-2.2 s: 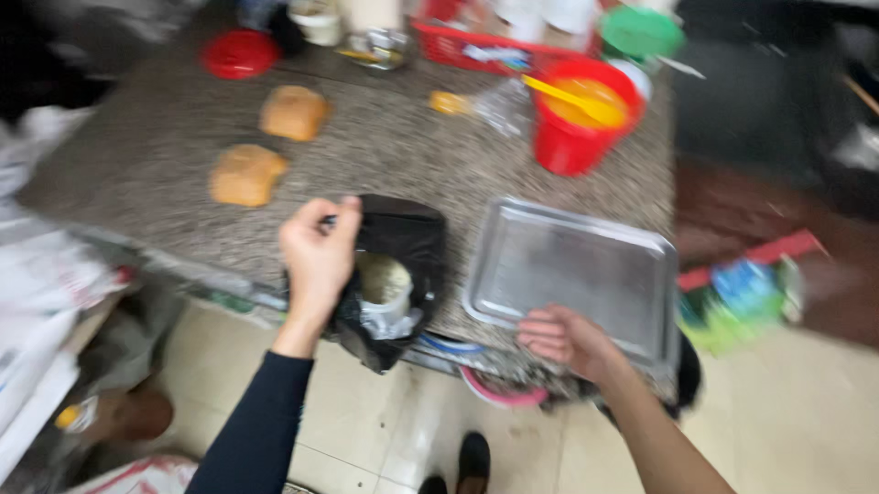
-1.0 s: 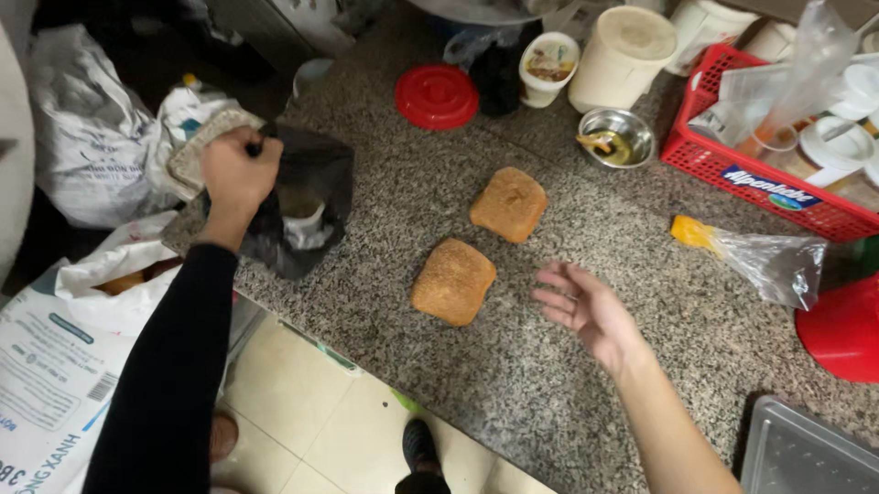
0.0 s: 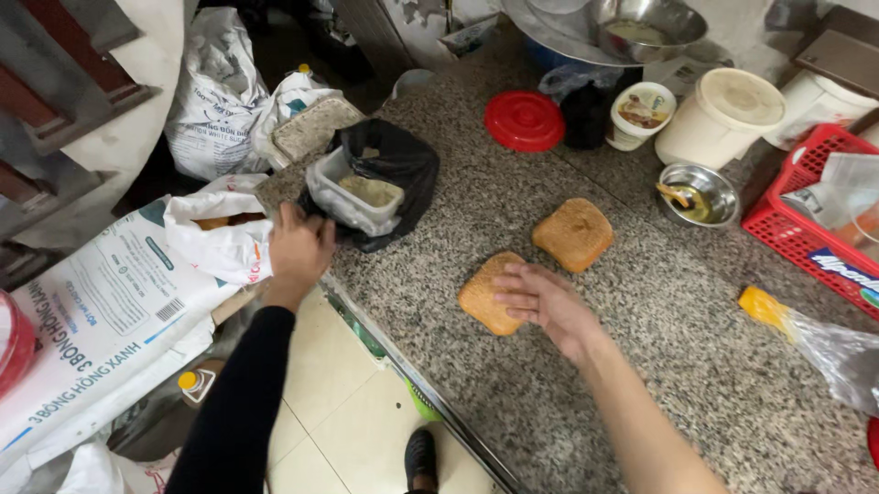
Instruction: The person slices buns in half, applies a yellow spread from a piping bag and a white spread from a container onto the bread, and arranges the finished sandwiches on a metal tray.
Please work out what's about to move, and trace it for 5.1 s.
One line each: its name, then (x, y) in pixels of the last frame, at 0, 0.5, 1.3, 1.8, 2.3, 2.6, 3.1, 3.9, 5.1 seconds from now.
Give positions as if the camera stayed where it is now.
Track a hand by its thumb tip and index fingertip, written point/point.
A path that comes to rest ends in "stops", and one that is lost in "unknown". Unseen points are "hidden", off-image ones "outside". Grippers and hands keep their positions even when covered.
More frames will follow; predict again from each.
black plastic bag: (374, 181) (396, 189) stops
clear plastic container of white spread: (357, 192) (353, 189) (382, 167) (718, 364) (702, 400) (671, 397) (675, 393) (712, 348) (712, 348)
left hand: (332, 226)/(324, 227) (358, 193)/(334, 195) (305, 201)/(296, 214) (716, 380)/(713, 355) (689, 395)/(697, 379) (659, 410)/(663, 399) (675, 410)/(686, 413) (629, 417)/(637, 373) (397, 290)/(397, 300)
right hand: (526, 272)/(509, 269) (483, 230)/(467, 228) (524, 219)/(496, 199) (787, 400)/(799, 377) (779, 421)/(777, 391) (753, 415)/(745, 386) (744, 402)/(732, 384) (641, 339)/(590, 334) (380, 285)/(380, 266)

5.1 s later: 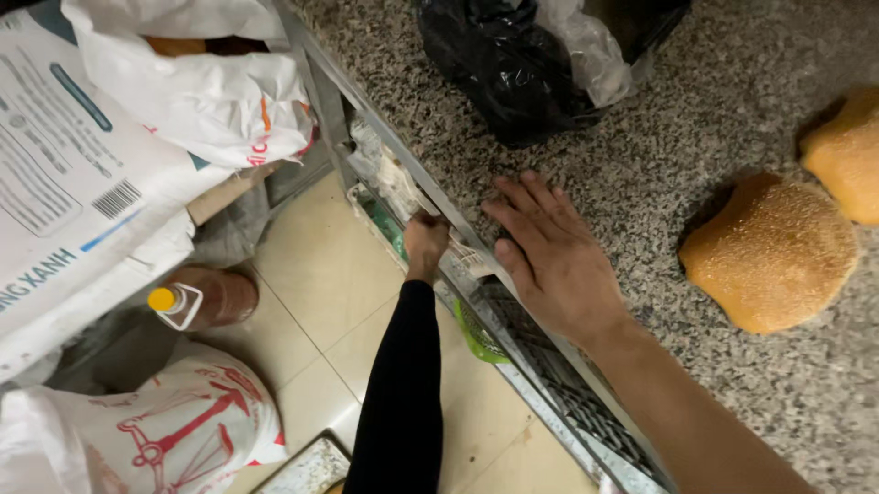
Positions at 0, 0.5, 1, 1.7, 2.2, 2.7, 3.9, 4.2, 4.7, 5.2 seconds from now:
white plastic utensil basket: (419, 213) (396, 234) (379, 255) (379, 272) stops
black-handled bread knife: hidden hidden hidden hidden hidden hidden (347, 423) outside (677, 323) (594, 160)
sesame bun: (769, 252) (769, 252) (769, 252) (769, 252) (769, 252) (769, 252) (769, 252) (769, 252) (769, 252) (693, 254)
left hand: (446, 215)/(442, 227) (365, 274)/(361, 283) (328, 280)/(306, 276) (357, 261)/(358, 235) (388, 232)/(359, 229) (400, 276)/(400, 281) outside outside (694, 369)/(647, 355) (590, 213)/(573, 221)
right hand: (498, 241)/(490, 202) (515, 243)/(506, 204) (513, 246)/(499, 207) (497, 248)/(490, 210) (501, 247)/(491, 208) (497, 245)/(489, 204) (496, 333)/(485, 316) (743, 476)/(703, 441) outside/(839, 423) (772, 250)/(730, 240)

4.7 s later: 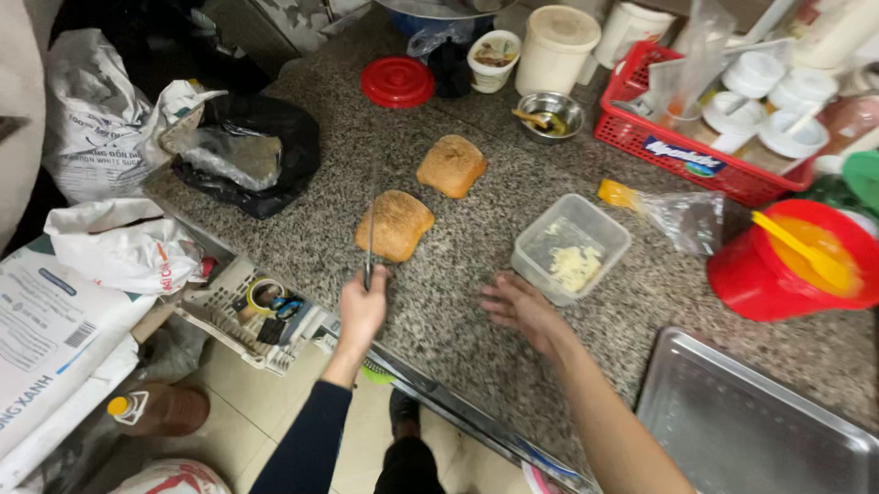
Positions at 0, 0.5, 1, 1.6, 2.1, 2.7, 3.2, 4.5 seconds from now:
black-handled bread knife: (369, 250) (362, 200) (400, 195) (472, 230) (489, 239) (516, 266) stops
sesame bun: (394, 225) (405, 225) (443, 235) (510, 273) (510, 270) (515, 267) (507, 266) (505, 257)
left hand: (380, 266)/(376, 274) (366, 226)/(369, 235) (405, 227)/(409, 236) (468, 263)/(465, 271) (484, 279)/(481, 296) (510, 303)/(497, 305) stops
right hand: (501, 277)/(497, 275) (441, 207)/(442, 212) (485, 227)/(478, 233) (555, 270)/(551, 273) (539, 296)/(551, 285) (523, 323)/(526, 312) (515, 320)/(518, 311) (513, 296)/(523, 251)

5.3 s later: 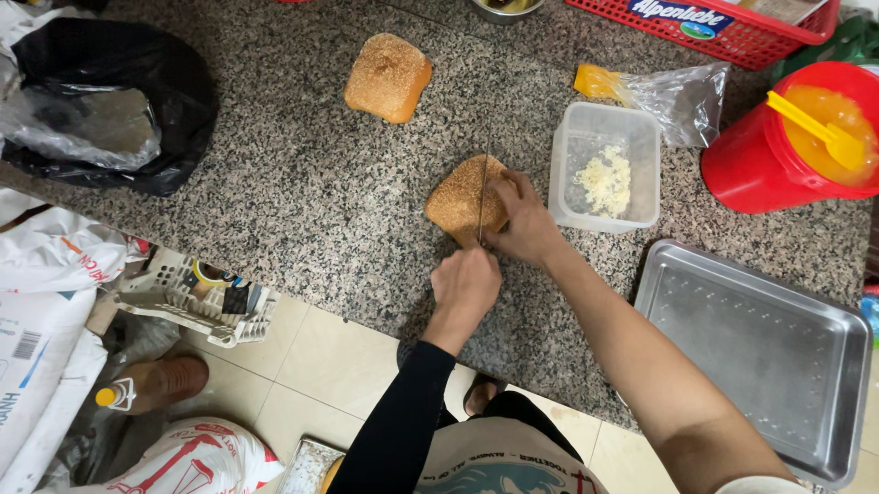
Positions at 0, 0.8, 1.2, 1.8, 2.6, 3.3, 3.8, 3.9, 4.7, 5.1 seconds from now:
black-handled bread knife: (482, 203) (480, 202) (481, 204) (479, 202) (477, 206) (475, 221) (474, 216) (475, 207) (476, 230) (475, 239)
sesame bun: (467, 199) (465, 200) (466, 200) (465, 197) (464, 199) (463, 199) (462, 197) (460, 197) (461, 211) (457, 213)
left hand: (488, 256)/(478, 270) (485, 255)/(477, 271) (486, 256)/(477, 273) (485, 253)/(476, 269) (485, 257)/(473, 270) (483, 267)/(468, 272) (481, 260)/(474, 276) (485, 251)/(479, 272) (489, 274)/(476, 284) (489, 283)/(477, 292)
right hand: (485, 237)/(489, 185) (485, 239)/(489, 185) (483, 238)/(489, 186) (481, 239)/(485, 186) (479, 241)/(485, 186) (475, 242)/(484, 187) (477, 245)/(481, 188) (477, 245)/(481, 189) (477, 257)/(480, 196) (478, 262)/(474, 204)

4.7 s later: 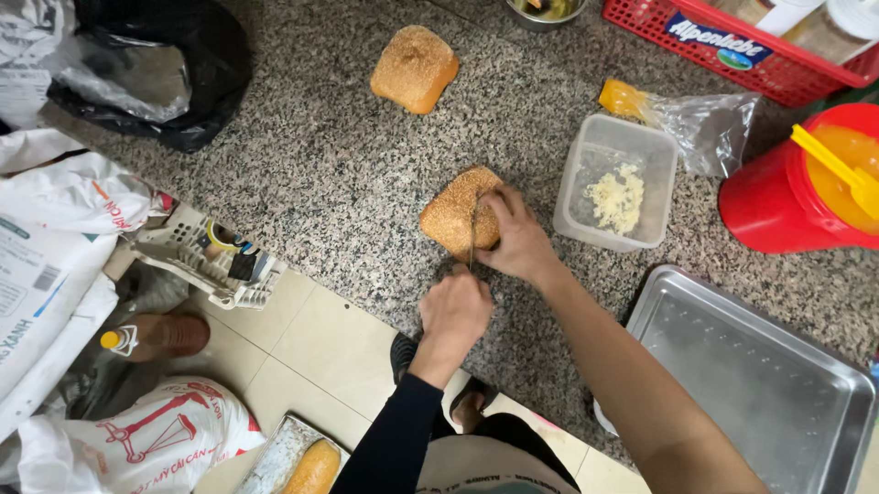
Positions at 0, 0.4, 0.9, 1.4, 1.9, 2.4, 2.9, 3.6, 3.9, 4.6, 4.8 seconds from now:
black-handled bread knife: (472, 233) (470, 241) (468, 244) (466, 235) (467, 232) (461, 261) (463, 252) (459, 269) (456, 285) (457, 268) (456, 273)
left hand: (479, 278)/(466, 287) (477, 287)/(465, 295) (478, 286)/(466, 297) (477, 271)/(464, 278) (473, 273)/(462, 280) (474, 302)/(462, 308) (472, 289)/(457, 294) (470, 312)/(455, 317) (469, 323)/(452, 323) (464, 317)/(450, 318) (466, 324)/(450, 329)

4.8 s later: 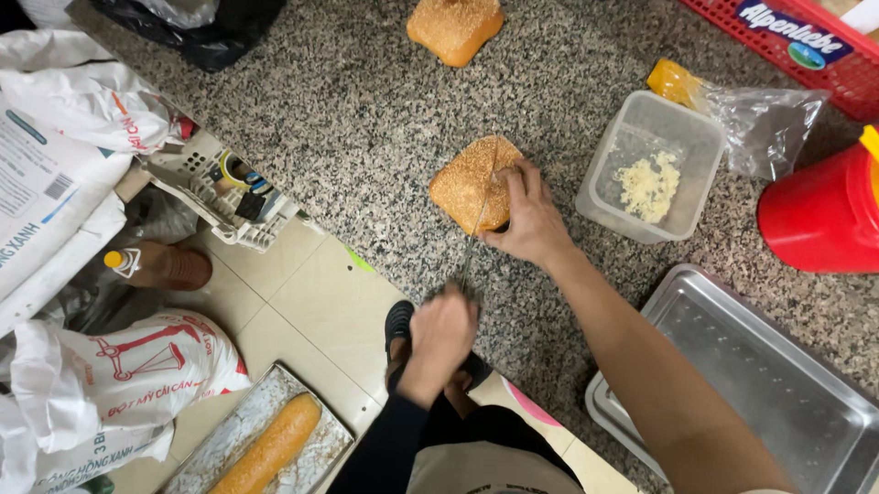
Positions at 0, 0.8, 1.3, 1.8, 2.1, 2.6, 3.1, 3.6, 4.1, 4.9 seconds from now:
black-handled bread knife: (471, 244) (468, 269) (474, 265) (425, 276) (412, 207) (451, 142) hidden hidden hidden (465, 142)
sesame bun: (474, 184) (475, 183) (481, 185) (485, 200) (480, 199) (495, 208) stops
piping bag with yellow spread: (735, 113) (735, 113) (735, 113) (735, 113) (735, 113) (735, 113) (735, 113) (746, 118) (758, 18) (788, 184)
left hand: (472, 297)/(456, 300) (466, 325)/(450, 325) (464, 337)/(450, 333) (420, 356)/(412, 354) (395, 269)/(384, 252) (416, 166)/(410, 151) (616, 77)/(627, 55) (700, 119)/(703, 116) (751, 22)/(756, 59) (755, 218)/(753, 260)
right hand: (483, 242)/(503, 171) (486, 243)/(503, 172) (491, 246)/(509, 172) (529, 174)/(537, 188) (502, 186)/(526, 185) (544, 169)/(560, 161) (619, 185)/(628, 160) (707, 199)/(702, 196) outside outside/(854, 90)

